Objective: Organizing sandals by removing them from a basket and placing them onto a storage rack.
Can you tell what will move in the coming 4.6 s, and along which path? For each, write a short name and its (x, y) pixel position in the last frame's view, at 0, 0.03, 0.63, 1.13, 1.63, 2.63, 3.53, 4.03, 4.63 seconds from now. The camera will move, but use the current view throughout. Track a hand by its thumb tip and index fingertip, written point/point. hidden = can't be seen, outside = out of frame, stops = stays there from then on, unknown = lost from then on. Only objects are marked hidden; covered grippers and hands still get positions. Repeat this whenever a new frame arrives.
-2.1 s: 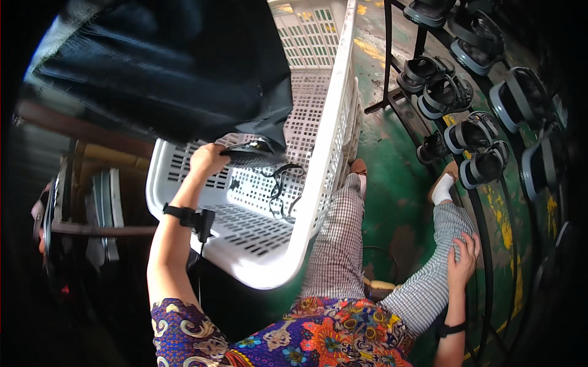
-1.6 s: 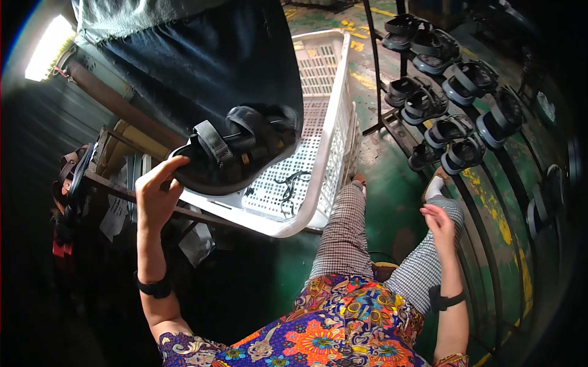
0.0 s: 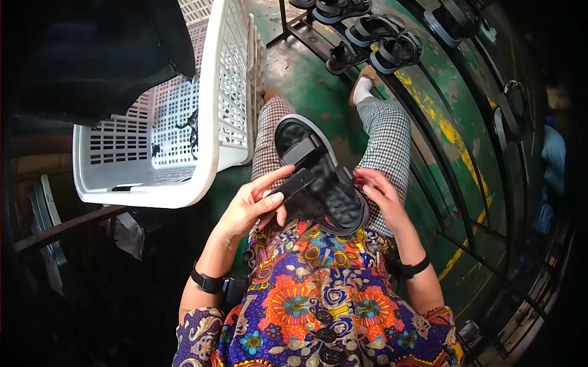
black sandal with gray straps: (320, 174) (321, 175) (315, 177) (311, 180) (310, 180) (323, 166) (332, 163) (341, 161) (343, 165)
left hand: (284, 194)/(291, 170) (284, 196)/(291, 175) (291, 195)/(289, 203) (301, 200)/(293, 211) (320, 193)/(313, 187) (294, 178)/(301, 164) (320, 193)/(320, 171) (329, 204)/(325, 169) (331, 206)/(328, 172)
right hand: (363, 197)/(355, 178) (359, 191)/(353, 172) (330, 207)/(322, 184) (317, 213)/(317, 188) (318, 210)/(317, 162) (349, 199)/(350, 178) (356, 200)/(354, 179) (365, 199)/(357, 180) (366, 204)/(369, 180)

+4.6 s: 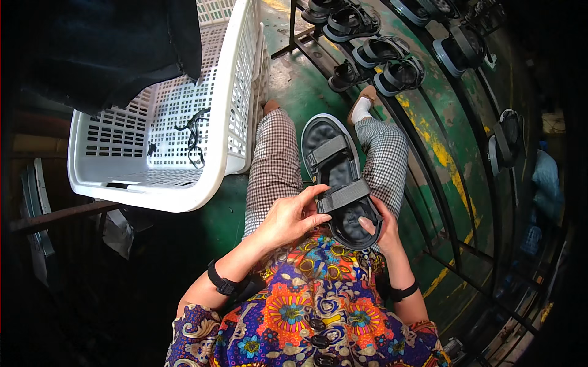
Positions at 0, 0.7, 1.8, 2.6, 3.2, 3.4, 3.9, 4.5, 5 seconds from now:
black sandal with gray straps: (340, 182) (394, 155) (389, 163) (367, 177) (357, 197) (354, 199) (352, 202) (348, 207) (357, 202)
small metal nippers: hidden (196, 143) (210, 140) (289, 200) (342, 185) (341, 187) (339, 189) (333, 191) (319, 181)
left hand: (327, 221)/(325, 187) (163, 100)/(164, 100) (212, 147)/(206, 149) (296, 215)/(300, 213) (330, 202)/(336, 184) (328, 203)/(334, 185) (325, 205)/(330, 188) (326, 205)/(320, 194) (329, 200)/(320, 200)
right hand: (360, 220)/(363, 197) (402, 191)/(409, 177) (406, 202)/(410, 187) (382, 213)/(389, 194) (371, 238)/(382, 216) (367, 240)/(380, 217) (363, 244)/(378, 218) (366, 248)/(374, 222) (377, 245)/(372, 227)

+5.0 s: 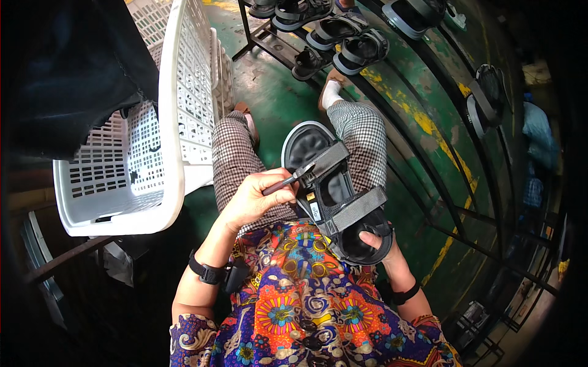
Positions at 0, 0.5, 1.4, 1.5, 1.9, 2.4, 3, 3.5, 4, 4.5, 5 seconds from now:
black sandal with gray straps: (335, 193) (344, 182) (333, 188) (334, 188) (331, 190) (328, 194) (330, 200) (332, 210) (336, 182) (340, 176) (389, 157)
small metal nippers: (289, 179) (287, 173) (323, 174) (324, 175) (322, 176) (313, 177) (301, 185) (285, 195) (248, 164) (282, 145) (303, 174)
left hand: (296, 199)/(290, 200) (286, 193)/(286, 182) (306, 196)/(308, 176) (306, 196)/(308, 176) (305, 193)/(306, 180) (301, 191)/(292, 186) (300, 202)/(288, 187) (285, 204)/(281, 202) (250, 175)/(265, 178) (274, 157)/(295, 158) (300, 188)/(310, 195)
right hand: (363, 234)/(356, 216) (365, 226)/(365, 205) (350, 231)/(364, 201) (350, 231)/(364, 202) (347, 234)/(361, 203) (351, 236)/(358, 207) (358, 239)/(355, 213) (369, 237)/(355, 215) (363, 229)/(357, 205) (359, 209)/(351, 192) (370, 201)/(364, 193)

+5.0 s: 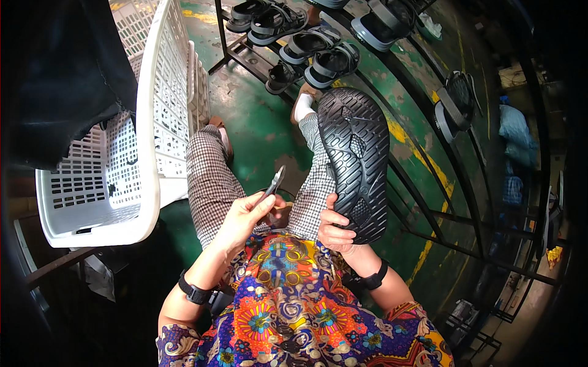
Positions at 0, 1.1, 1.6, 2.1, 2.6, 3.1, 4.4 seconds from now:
black sandal with gray straps: (355, 163) (430, 67) (433, 66) (427, 64) stops
black sandal with gray straps: hidden hidden hidden hidden hidden (116, 102) (109, 164)
small metal nippers: (274, 184) (272, 219) (271, 222) (97, 140) (172, 155) (178, 143) hidden
left hand: (271, 198)/(282, 204) (267, 232)/(260, 224) (265, 235)/(258, 228) (105, 159)/(109, 151) (169, 165)/(164, 164) (112, 85)/(106, 83) (79, 133)/(84, 128)
right hand: (341, 208)/(334, 200) (414, 79)/(415, 80) (417, 88)/(416, 96) (389, 113)/(390, 108) (344, 142)/(346, 132) (350, 139)/(351, 129) (340, 133)/(339, 125)

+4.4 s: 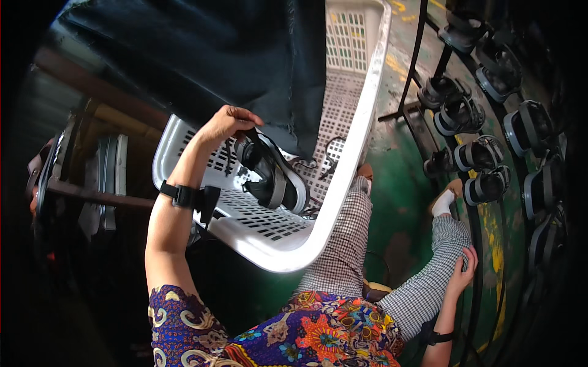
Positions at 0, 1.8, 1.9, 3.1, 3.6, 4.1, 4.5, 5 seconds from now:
black sandal with gray straps: (271, 172) (395, 294) (397, 291) (397, 283) stops
left hand: (253, 125)/(260, 124) (393, 288)/(392, 289) (398, 290)/(397, 290) (395, 288)/(400, 270) (391, 293)/(397, 274) (391, 285)/(396, 272) (386, 290)/(398, 273) (386, 281)/(403, 268)
right hand: (461, 258)/(465, 251) (441, 303)/(448, 287) (433, 303)/(442, 282) (413, 278)/(416, 283) (404, 283)/(406, 288) (399, 282)/(400, 284) (400, 280)/(400, 281) (384, 295)/(393, 272)

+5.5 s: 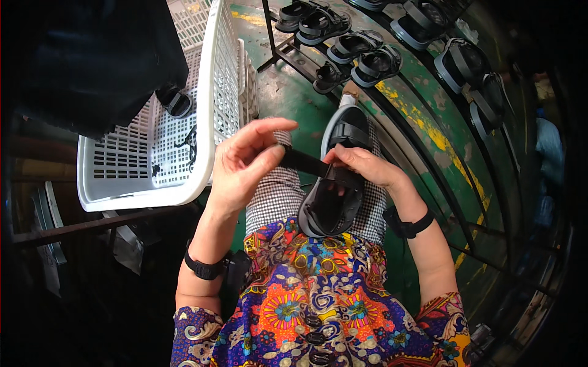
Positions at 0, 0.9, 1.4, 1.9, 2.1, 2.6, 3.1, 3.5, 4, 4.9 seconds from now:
black sandal with gray straps: (337, 172) (341, 167) (333, 159) (325, 159) (318, 164) (290, 163) (291, 137) (366, 74) (555, 119) hidden
left hand: (280, 149)/(288, 123) (321, 208)/(333, 195) (301, 181)/(302, 166) (302, 177)/(307, 170) (300, 174)/(306, 167) (301, 171)/(322, 163) (291, 136)/(304, 123) (350, 117)/(352, 85) (412, 199)/(422, 189) (398, 239)/(404, 227)
right hand: (336, 150)/(326, 168) (329, 146)/(316, 169) (299, 157)/(302, 147) (335, 171)/(343, 161) (335, 179)/(345, 171) (342, 185)/(341, 176) (330, 216)/(344, 172) (363, 166)/(382, 144) (504, 197)/(502, 177) unknown

